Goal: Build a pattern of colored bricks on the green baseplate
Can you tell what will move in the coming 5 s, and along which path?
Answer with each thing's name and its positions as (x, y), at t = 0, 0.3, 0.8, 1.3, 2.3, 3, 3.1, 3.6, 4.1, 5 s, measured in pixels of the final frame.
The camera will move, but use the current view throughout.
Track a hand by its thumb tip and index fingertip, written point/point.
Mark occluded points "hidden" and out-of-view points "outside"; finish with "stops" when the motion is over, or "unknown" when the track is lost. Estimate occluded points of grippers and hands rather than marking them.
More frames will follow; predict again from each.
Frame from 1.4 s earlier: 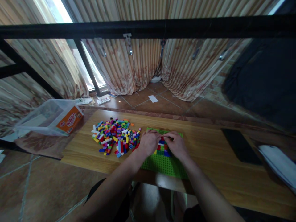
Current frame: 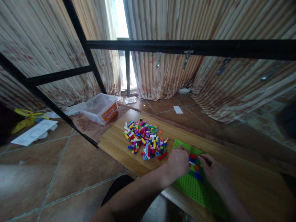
long white brick: hidden hidden hidden hidden hidden hidden hidden (183, 147) (200, 158) (192, 156)
left hand: (186, 161)/(186, 158) (187, 161)/(186, 159) (187, 161)/(184, 160) (189, 161)/(185, 159) (174, 139)/(175, 140) (134, 142)/(134, 142) (135, 141)/(133, 142) (177, 148)/(174, 156) (196, 153)/(193, 161) (185, 152)/(183, 156)
right hand: (199, 157)/(198, 157) (199, 156)/(198, 157) (197, 155)/(197, 158) (198, 156)/(199, 160) (198, 156)/(199, 161) (196, 155)/(197, 159) (196, 155)/(196, 158) (206, 152)/(201, 149) (205, 160)/(198, 158) (195, 158)/(194, 158)

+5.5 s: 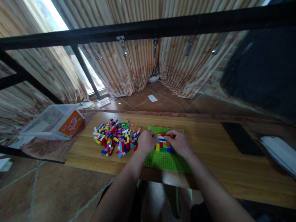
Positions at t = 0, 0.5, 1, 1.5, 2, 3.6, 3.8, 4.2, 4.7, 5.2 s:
long red brick: hidden hidden hidden hidden hidden (166, 136) (177, 130) (175, 137) (171, 139) (171, 142)
left hand: (156, 135)/(155, 140) (156, 136)/(156, 138) (155, 136)/(155, 140) (145, 134)/(149, 136) unknown
right hand: (165, 136)/(166, 136) (165, 136)/(166, 136) (166, 135)/(166, 136) (171, 129)/(170, 132) (162, 134)/(161, 136) (169, 136)/(166, 135) (180, 130)/(179, 127) (177, 139)/(176, 137) (175, 140)/(173, 139) (174, 143)/(171, 143)

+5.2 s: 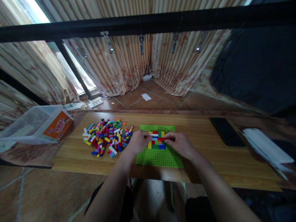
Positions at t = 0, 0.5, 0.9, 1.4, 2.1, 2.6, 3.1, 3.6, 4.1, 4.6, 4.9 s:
left hand: (150, 138)/(151, 142) (150, 135)/(149, 138) (151, 134)/(148, 136) (151, 134)/(149, 136) (156, 136)/(148, 135) (156, 136)/(148, 135) (156, 136)/(148, 135) (148, 131)/(148, 137) (150, 131)/(151, 139) (134, 122)/(138, 126) (108, 119)/(113, 121)
right hand: (165, 140)/(162, 140) (167, 141)/(164, 141) (168, 140)/(166, 140) (165, 141)/(163, 141) (162, 139)/(162, 139) (163, 136)/(164, 136) (163, 136)/(164, 137) (167, 131)/(165, 132) (165, 133)/(164, 132) (151, 136)/(150, 135) (128, 150)/(126, 150)

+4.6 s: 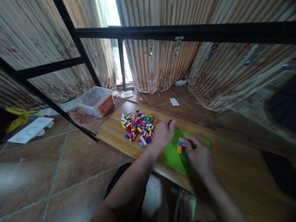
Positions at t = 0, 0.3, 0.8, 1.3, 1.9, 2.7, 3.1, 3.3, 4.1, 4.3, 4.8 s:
blue brick: (148, 141) (148, 141) (148, 140) (160, 135) (178, 140) (203, 148) (195, 150) stops
red brick: hidden hidden hidden (160, 131) hidden hidden hidden hidden hidden (178, 138) (184, 143)
left hand: (174, 121)/(175, 127) (152, 111)/(155, 114) (149, 112)/(151, 112) (163, 124)/(160, 132) (176, 135)/(177, 135) (178, 137)/(180, 139) (181, 139)/(182, 142) (181, 139)/(181, 143) (177, 139)/(180, 142) (178, 142)/(181, 144) (183, 147)/(187, 146)
right hand: (186, 140)/(183, 140) (160, 145)/(157, 143) (150, 143)/(147, 138) (163, 138)/(162, 131) (173, 136)/(173, 134) (204, 150)/(201, 148) (197, 153)/(194, 149) (197, 152)/(195, 148) (192, 147)/(198, 149) stops

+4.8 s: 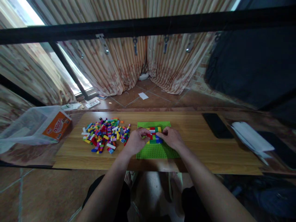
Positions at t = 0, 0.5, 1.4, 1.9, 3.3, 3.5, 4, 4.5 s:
left hand: (148, 139)/(151, 136) (152, 140)/(156, 137) (148, 139)/(151, 136) (145, 139)/(147, 132) (149, 137)/(144, 129) (151, 137)/(144, 129) (149, 137)/(145, 131) (144, 136)/(146, 132)
right hand: (157, 133)/(162, 136) (161, 135)/(163, 136) (161, 136)/(163, 136) (161, 135)/(163, 136) (161, 136)/(163, 136) (161, 136)/(163, 136) (162, 134)/(162, 136) (166, 127)/(166, 129)

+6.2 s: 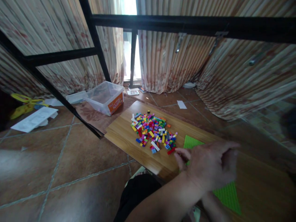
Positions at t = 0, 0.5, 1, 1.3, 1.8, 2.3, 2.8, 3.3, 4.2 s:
long white brick: (155, 146) (153, 144) (208, 143) (227, 157) (208, 161) (208, 165) (219, 169) (212, 166) (211, 165)
left hand: (234, 154)/(244, 148) (218, 140)/(226, 138) (195, 132)/(194, 129) (199, 147)/(202, 146) (204, 162)/(203, 167) (203, 161)/(204, 165) (204, 159)/(205, 161) (206, 163)/(205, 164) (205, 161)/(202, 164)
right hand: (173, 154)/(171, 150) (156, 148)/(153, 147) (217, 150)/(207, 144) (237, 163)/(228, 160) (211, 169)/(204, 166) (210, 170)/(204, 163) (226, 174)/(221, 173) (217, 170)/(215, 170) (218, 164)/(217, 169)

